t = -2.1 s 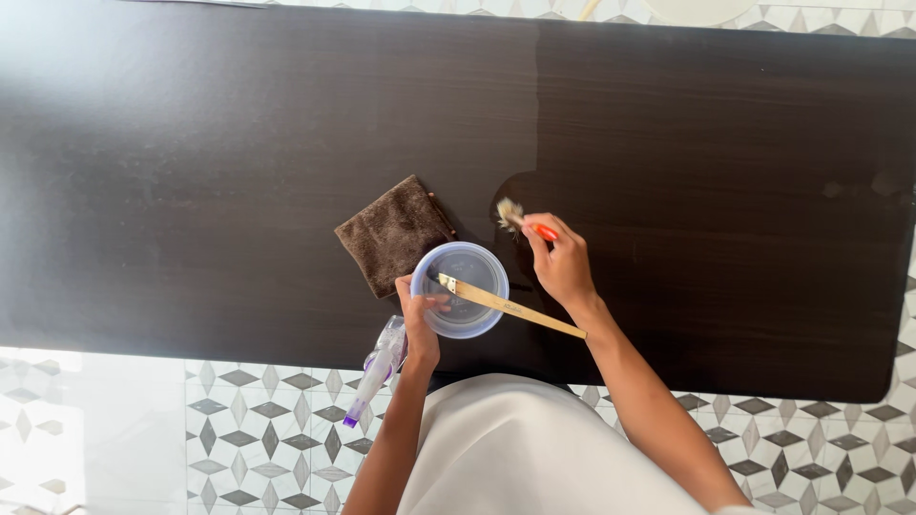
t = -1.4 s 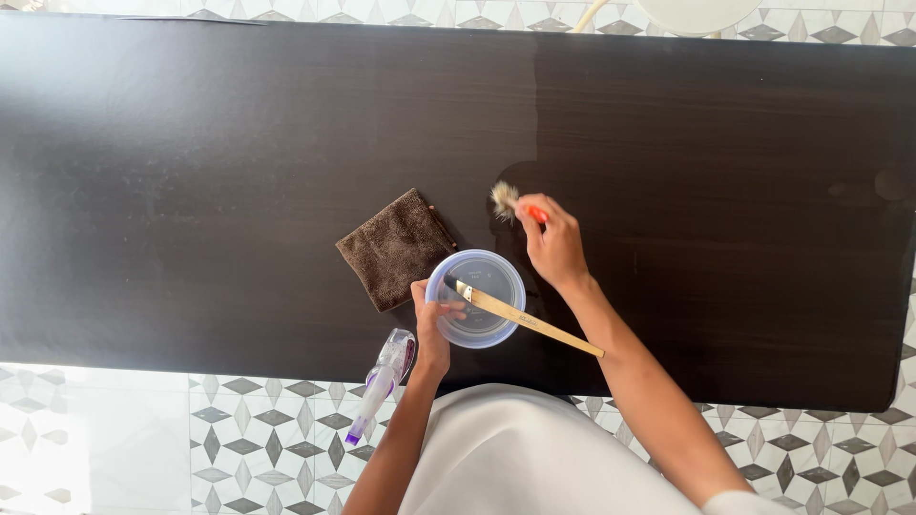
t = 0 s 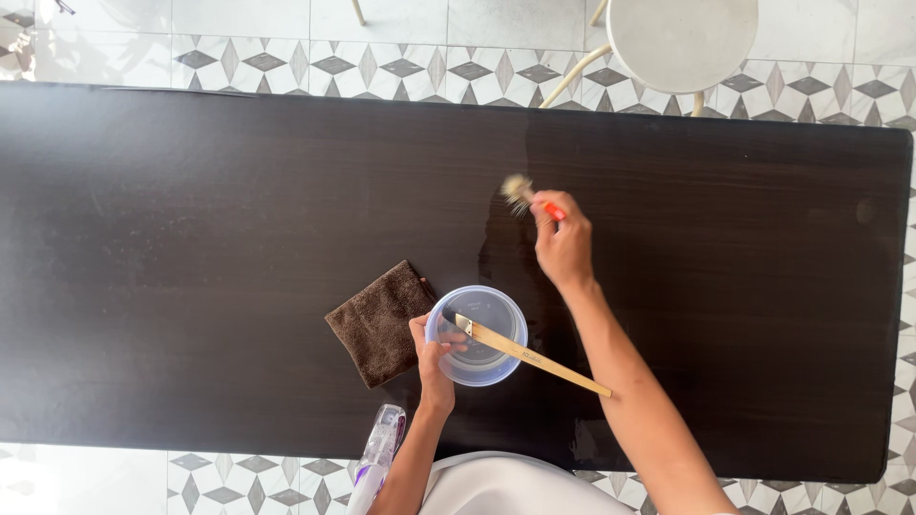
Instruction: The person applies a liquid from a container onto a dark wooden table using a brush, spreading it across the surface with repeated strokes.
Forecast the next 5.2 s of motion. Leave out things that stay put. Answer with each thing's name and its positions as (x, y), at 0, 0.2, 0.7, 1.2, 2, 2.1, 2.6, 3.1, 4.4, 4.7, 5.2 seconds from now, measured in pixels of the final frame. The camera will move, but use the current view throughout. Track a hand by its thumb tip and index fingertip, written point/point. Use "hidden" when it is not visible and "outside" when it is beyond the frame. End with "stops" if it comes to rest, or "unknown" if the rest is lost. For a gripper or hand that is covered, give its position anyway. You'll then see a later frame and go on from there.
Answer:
orange-handled paintbrush: (534, 199) (563, 201) (540, 177) (512, 195) (540, 131) (562, 145) (572, 206) (560, 325) (612, 475) outside (463, 495)
clear round plastic container: (477, 335) (476, 337) (469, 343) (468, 341) (468, 340) (466, 344) (462, 358) (474, 428) outside outside outside
long wooden-handled paintbrush: (527, 355) (526, 356) (520, 361) (518, 359) (519, 357) (517, 360) (512, 374) (523, 451) outside outside outside
left hand: (444, 345)/(442, 319) (443, 347)/(443, 319) (436, 354)/(433, 327) (435, 355)/(431, 324) (437, 352)/(431, 320) (434, 354)/(430, 323) (431, 369)/(426, 338) (438, 437)/(441, 406) outside/(410, 504) outside/(370, 512) outside
right hand: (537, 203)/(538, 199) (563, 202)/(562, 203) (543, 177)/(545, 177) (512, 195)/(513, 194) (541, 129)/(540, 132) (564, 140)/(564, 142) (574, 202)/(573, 205) (560, 333)/(558, 328) (614, 476)/(613, 472) outside/(562, 514) (464, 498)/(465, 488)

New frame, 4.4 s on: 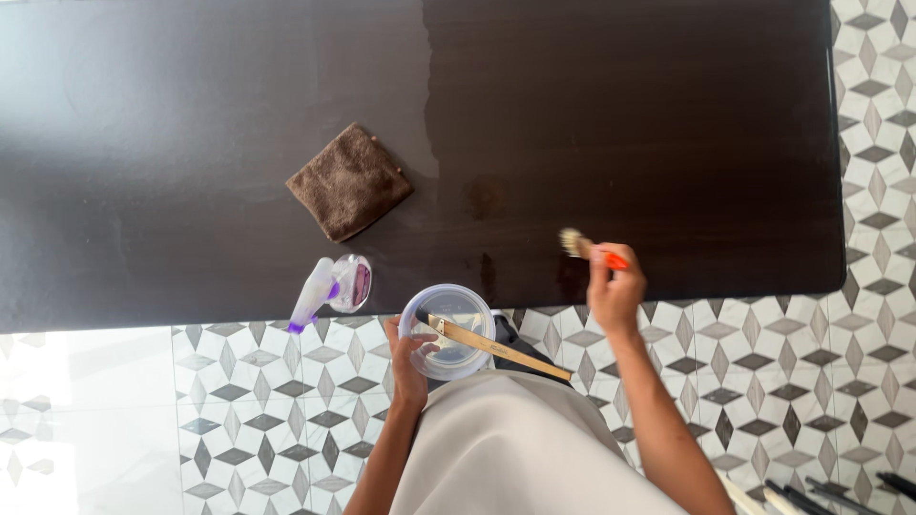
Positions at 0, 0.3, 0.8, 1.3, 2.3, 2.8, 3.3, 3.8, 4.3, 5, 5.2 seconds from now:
orange-handled paintbrush: (594, 252) (553, 298) (456, 286) (405, 276) (397, 295) (416, 264) (377, 256) (395, 286) (476, 243) (487, 206) (449, 235)
clear round plastic container: (447, 332) (409, 345) (365, 364) (355, 366) (348, 371) (350, 364) (356, 364) (365, 353) (394, 346) (424, 334) (427, 331)
long wooden-handled paintbrush: (494, 348) (454, 360) (408, 381) (399, 380) (392, 382) (394, 375) (399, 375) (410, 366) (437, 362) (469, 352) (472, 349)
left hand: (415, 340)/(412, 319) (372, 351)/(376, 331) (330, 372)/(335, 350) (321, 375)/(325, 353) (314, 383)/(315, 359) (316, 376)/(321, 355) (321, 375)/(325, 353) (331, 364)/(337, 343) (358, 353)/(364, 333) (389, 342)/(393, 320) (392, 338)/(396, 316)
right hand: (596, 250)/(596, 251) (551, 300)/(551, 298) (456, 284)/(458, 282) (404, 278)/(407, 277) (396, 296)/(400, 295) (415, 261)/(418, 264) (375, 256)/(381, 256) (394, 289)/(397, 289) (474, 241)/(477, 242) (485, 199)/(488, 203) (449, 231)/(452, 236)

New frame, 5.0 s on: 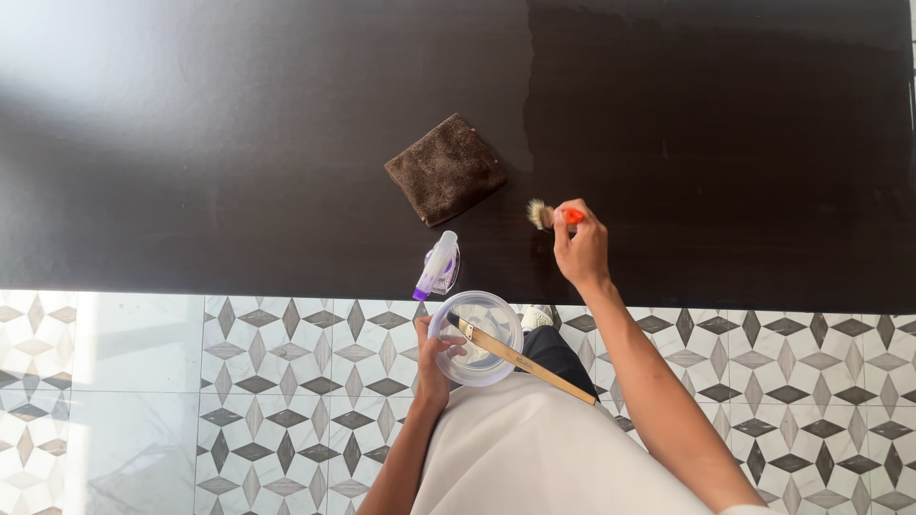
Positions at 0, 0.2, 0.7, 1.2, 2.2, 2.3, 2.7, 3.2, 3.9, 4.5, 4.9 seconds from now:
orange-handled paintbrush: (555, 216) (515, 241) (599, 197) (619, 222) (808, 289) (859, 299) (726, 292) (637, 286) outside (832, 313) (833, 290)
clear round plastic container: (475, 338) (478, 335) (482, 337) (524, 335) (601, 366) (603, 365) (585, 360) (552, 365) (646, 348) (731, 313) (739, 305)
long wooden-handled paintbrush: (520, 360) (522, 358) (526, 361) (569, 360) (651, 386) (652, 387) (631, 382) (598, 386) (694, 378) (773, 335) (781, 326)
left hand: (441, 341)/(443, 320) (444, 338)/(446, 317) (449, 339)/(450, 319) (493, 338)/(492, 317) (574, 374)/(566, 350) (575, 374)/(567, 351) (557, 368)/(549, 343) (524, 370)/(519, 346) (618, 347)/(612, 325) (699, 299)/(686, 300) (706, 286)/(693, 290)
right hand: (555, 209)/(556, 213) (516, 237)/(516, 242) (600, 194)/(599, 195) (622, 224)/(621, 225) (812, 293)/(806, 292) (864, 299)/(859, 298) (722, 300)/(720, 296) (645, 285)/(638, 283) outside (842, 330)/(827, 315) (845, 308)/(824, 292)

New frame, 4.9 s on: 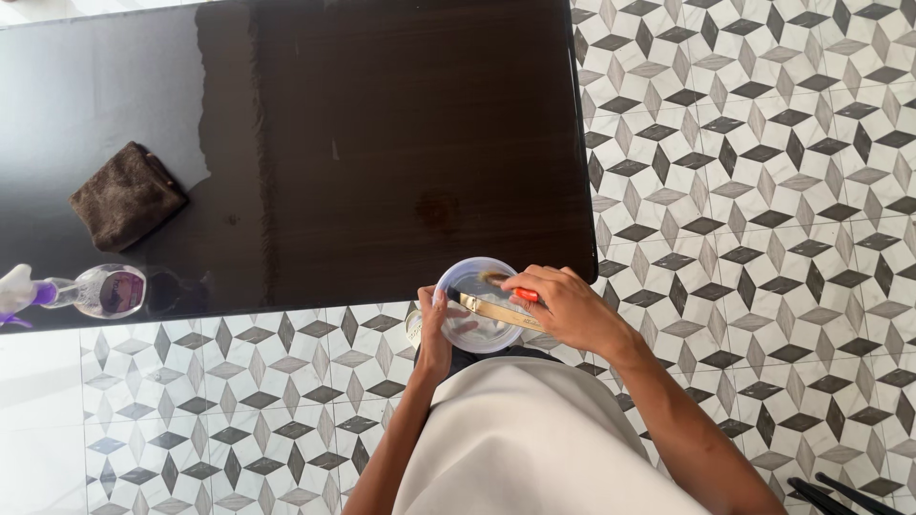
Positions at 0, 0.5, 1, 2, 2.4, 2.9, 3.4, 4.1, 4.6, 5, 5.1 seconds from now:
orange-handled paintbrush: (510, 288) (517, 286) (561, 252) (579, 176) (579, 198) (595, 310) (582, 216) (553, 53) (533, 18) (531, 113) (534, 162)
clear round plastic container: (481, 305) (487, 300) (484, 296) (466, 321) (452, 311) (445, 306) (449, 295) (469, 256) (473, 259) (460, 284) (457, 297)
long wooden-handled paintbrush: (518, 319) (532, 318) (529, 313) (511, 342) (496, 333) (483, 338) (488, 324) (516, 280) (520, 280) (508, 303) (504, 317)
left hand: (437, 292)/(448, 295) (443, 287)/(454, 293) (440, 285)/(449, 290) (423, 311)/(436, 313) (406, 299)/(420, 301) (404, 285)/(416, 290) (410, 274)/(420, 279) (427, 240)/(440, 247) (431, 247)/(441, 253) (417, 273)/(428, 276) (414, 286)/(425, 289)
right hand: (517, 303)/(506, 290) (525, 296)/(515, 287) (573, 269)/(562, 257) (586, 177)/(578, 165) (591, 215)/(575, 196) (604, 327)/(593, 303) (595, 221)/(582, 206) (562, 56)/(554, 47) (544, 35)/(528, 22) (545, 134)/(531, 123) (556, 180)/(533, 171)

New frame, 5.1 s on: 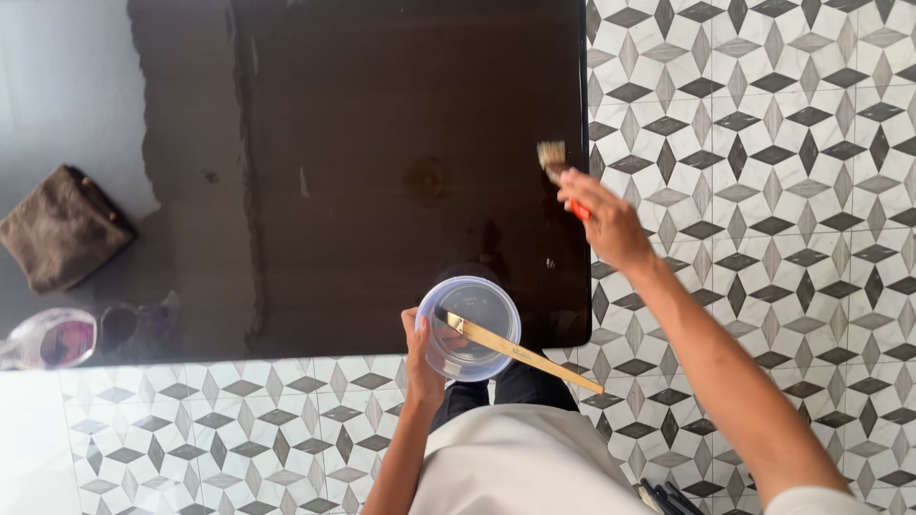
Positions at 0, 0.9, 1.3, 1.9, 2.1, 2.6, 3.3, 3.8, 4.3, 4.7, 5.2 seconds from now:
orange-handled paintbrush: (563, 180) (564, 329) (557, 233) (535, 57) (519, 16) (519, 34) (538, 313) (571, 326) (591, 277) (453, 298) (611, 319)
clear round plastic container: (468, 328) (458, 386) (478, 354) (481, 297) (475, 296) (465, 306) (443, 380) (439, 387) (442, 388) (420, 405) (424, 401)
long wooden-handled paintbrush: (518, 353) (504, 411) (529, 387) (537, 326) (529, 323) (520, 332) (491, 408) (485, 415) (490, 417) (470, 433) (468, 429)
left hand: (422, 317)/(433, 314) (411, 377)/(426, 368) (432, 342)/(446, 338) (427, 286)/(447, 284) (422, 285)/(440, 284) (413, 299)/(431, 296) (397, 372)/(412, 365) (394, 379)/(407, 373) (396, 378)/(410, 369) (372, 399)/(388, 389) (376, 394)/(392, 386)
right hand: (586, 202)/(561, 192) (572, 335)/(559, 325) (566, 233)/(558, 227) (539, 56)/(534, 50) (525, 15)/(515, 5) (527, 50)/(518, 42) (543, 328)/(537, 322) (572, 340)/(567, 326) (587, 278)/(590, 272) (455, 301)/(455, 292) (611, 323)/(615, 317)

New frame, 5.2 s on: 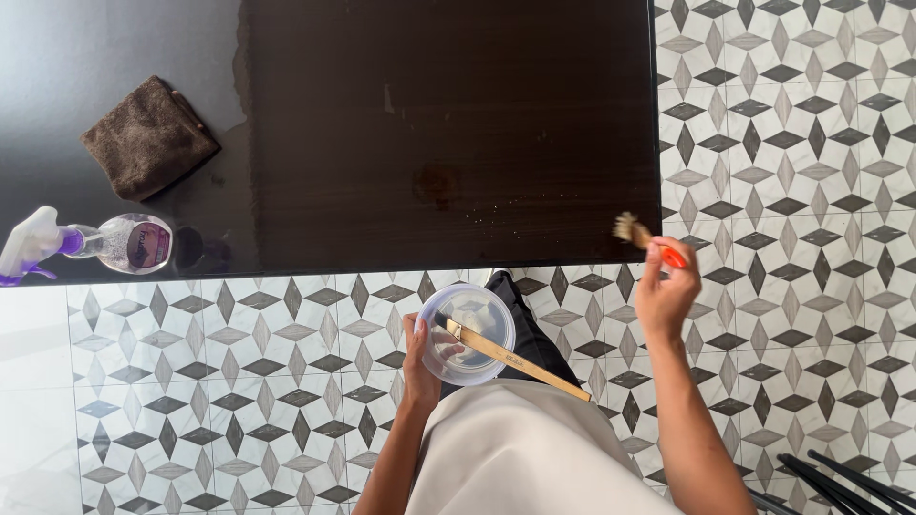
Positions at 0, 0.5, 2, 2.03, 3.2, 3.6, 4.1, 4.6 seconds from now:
orange-handled paintbrush: (650, 243) (557, 258) outside outside (521, 277) (517, 290) (503, 206) (491, 119)
clear round plastic container: (465, 333) (459, 337) (458, 226) (459, 224) (425, 335) (421, 361) (422, 350) (413, 283)
long wooden-handled paintbrush: (511, 359) (505, 362) (506, 253) (506, 252) (468, 364) (465, 391) (466, 380) (460, 312)
left hand: (420, 323)/(432, 321) (414, 325)/(428, 322) (413, 207)/(425, 213) (413, 207)/(425, 213) (380, 321)/(395, 318) (376, 347)/(392, 342) (376, 335)/(393, 329) (366, 267)/(384, 267)
right hand: (650, 246)/(653, 241) (555, 266)/(557, 255) outside outside (533, 300)/(520, 290) (526, 300)/(512, 291) (509, 221)/(501, 213) (494, 133)/(488, 127)

